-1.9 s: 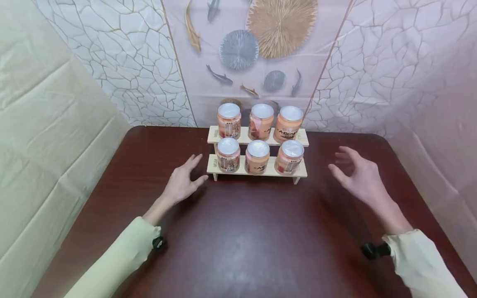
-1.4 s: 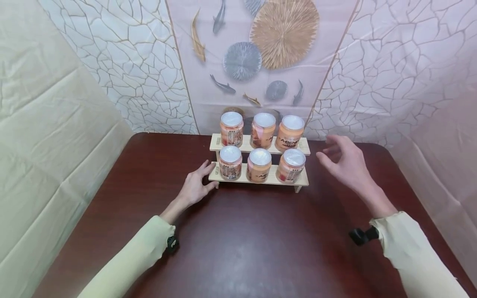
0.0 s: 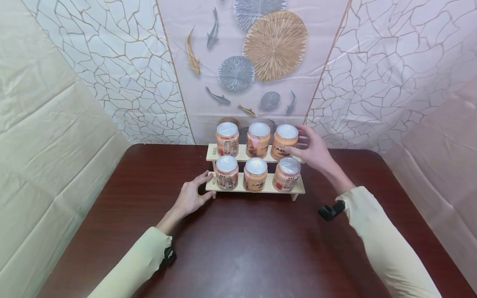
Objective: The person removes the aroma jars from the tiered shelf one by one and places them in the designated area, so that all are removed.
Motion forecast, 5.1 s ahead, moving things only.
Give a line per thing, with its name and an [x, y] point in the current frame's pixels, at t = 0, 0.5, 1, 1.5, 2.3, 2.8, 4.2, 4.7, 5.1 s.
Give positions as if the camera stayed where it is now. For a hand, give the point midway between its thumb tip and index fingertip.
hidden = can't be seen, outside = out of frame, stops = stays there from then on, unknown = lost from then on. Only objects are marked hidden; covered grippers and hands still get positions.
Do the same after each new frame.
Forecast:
orange aroma jar with white lid: [285, 142] [284, 142] [287, 140] [304, 136] [331, 147] [331, 160] [326, 174] stops
right hand: [293, 137] [290, 137] [293, 136] [309, 132] [336, 144] [340, 156] [334, 171] [336, 163] [312, 142]

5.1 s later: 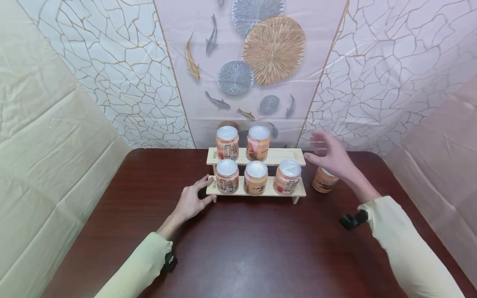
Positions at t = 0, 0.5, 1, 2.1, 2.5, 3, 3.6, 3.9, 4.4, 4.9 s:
orange-pink aroma jar with white lid: [258, 143] [258, 143] [258, 144] [261, 142] [272, 138] [286, 135] [306, 130] [318, 133] [335, 140] [352, 147]
right hand: [311, 144] [279, 138] [266, 139] [267, 136] [277, 131] [291, 128] [313, 125] [324, 126] [342, 133] [360, 140]

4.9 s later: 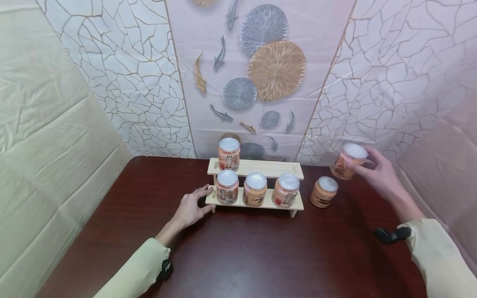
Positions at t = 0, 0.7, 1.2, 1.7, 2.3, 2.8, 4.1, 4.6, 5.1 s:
orange-pink aroma jar with white lid: [349, 161] [356, 169] [357, 179] [353, 187] [347, 192] stops
right hand: [356, 155] [364, 163] [367, 172] [361, 180] [355, 186] [353, 189] [353, 171] [312, 155] [272, 149]

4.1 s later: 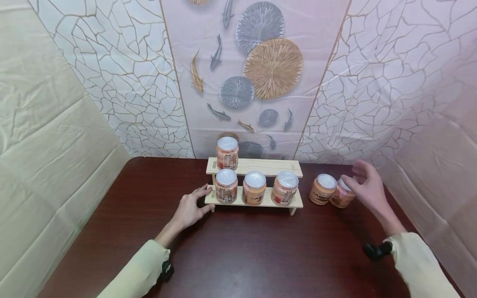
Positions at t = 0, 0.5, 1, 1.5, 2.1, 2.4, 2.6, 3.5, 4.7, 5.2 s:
peach aroma jar with red label: [227, 153] [227, 153] [227, 153] [227, 153] [227, 153] [228, 153] [227, 154] [228, 154] [253, 143] [273, 137]
right hand: [351, 168] [311, 153] [270, 148] [249, 147] [238, 148] [233, 149] [232, 149] [232, 149] [258, 138] [278, 131]

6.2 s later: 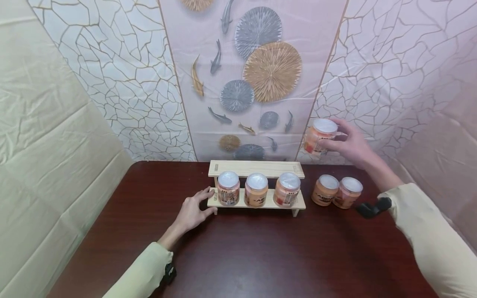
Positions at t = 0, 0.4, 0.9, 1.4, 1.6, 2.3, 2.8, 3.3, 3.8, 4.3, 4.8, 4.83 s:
peach aroma jar with red label: [320, 137] [336, 140] [356, 148] [369, 156] [373, 158] [381, 170] [381, 176] [377, 183] [373, 190] [371, 193] stops
right hand: [325, 131] [339, 135] [360, 142] [375, 150] [378, 153] [389, 165] [388, 171] [382, 179] [381, 184] [379, 189] stops

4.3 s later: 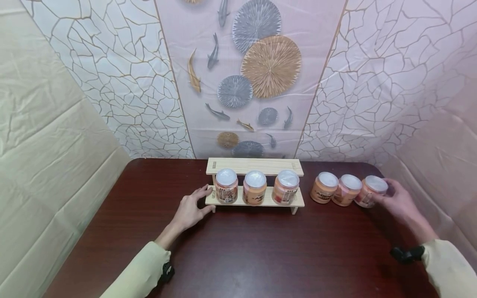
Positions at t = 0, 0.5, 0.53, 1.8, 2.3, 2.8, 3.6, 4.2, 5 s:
peach aroma jar with red label: [285, 187] [285, 187] [285, 187] [285, 187] [285, 187] [285, 187] [286, 188] [286, 188] [306, 187]
right hand: [379, 186] [376, 188] [376, 188] [344, 173] [307, 184] [295, 184] [291, 184] [292, 184] [312, 182]

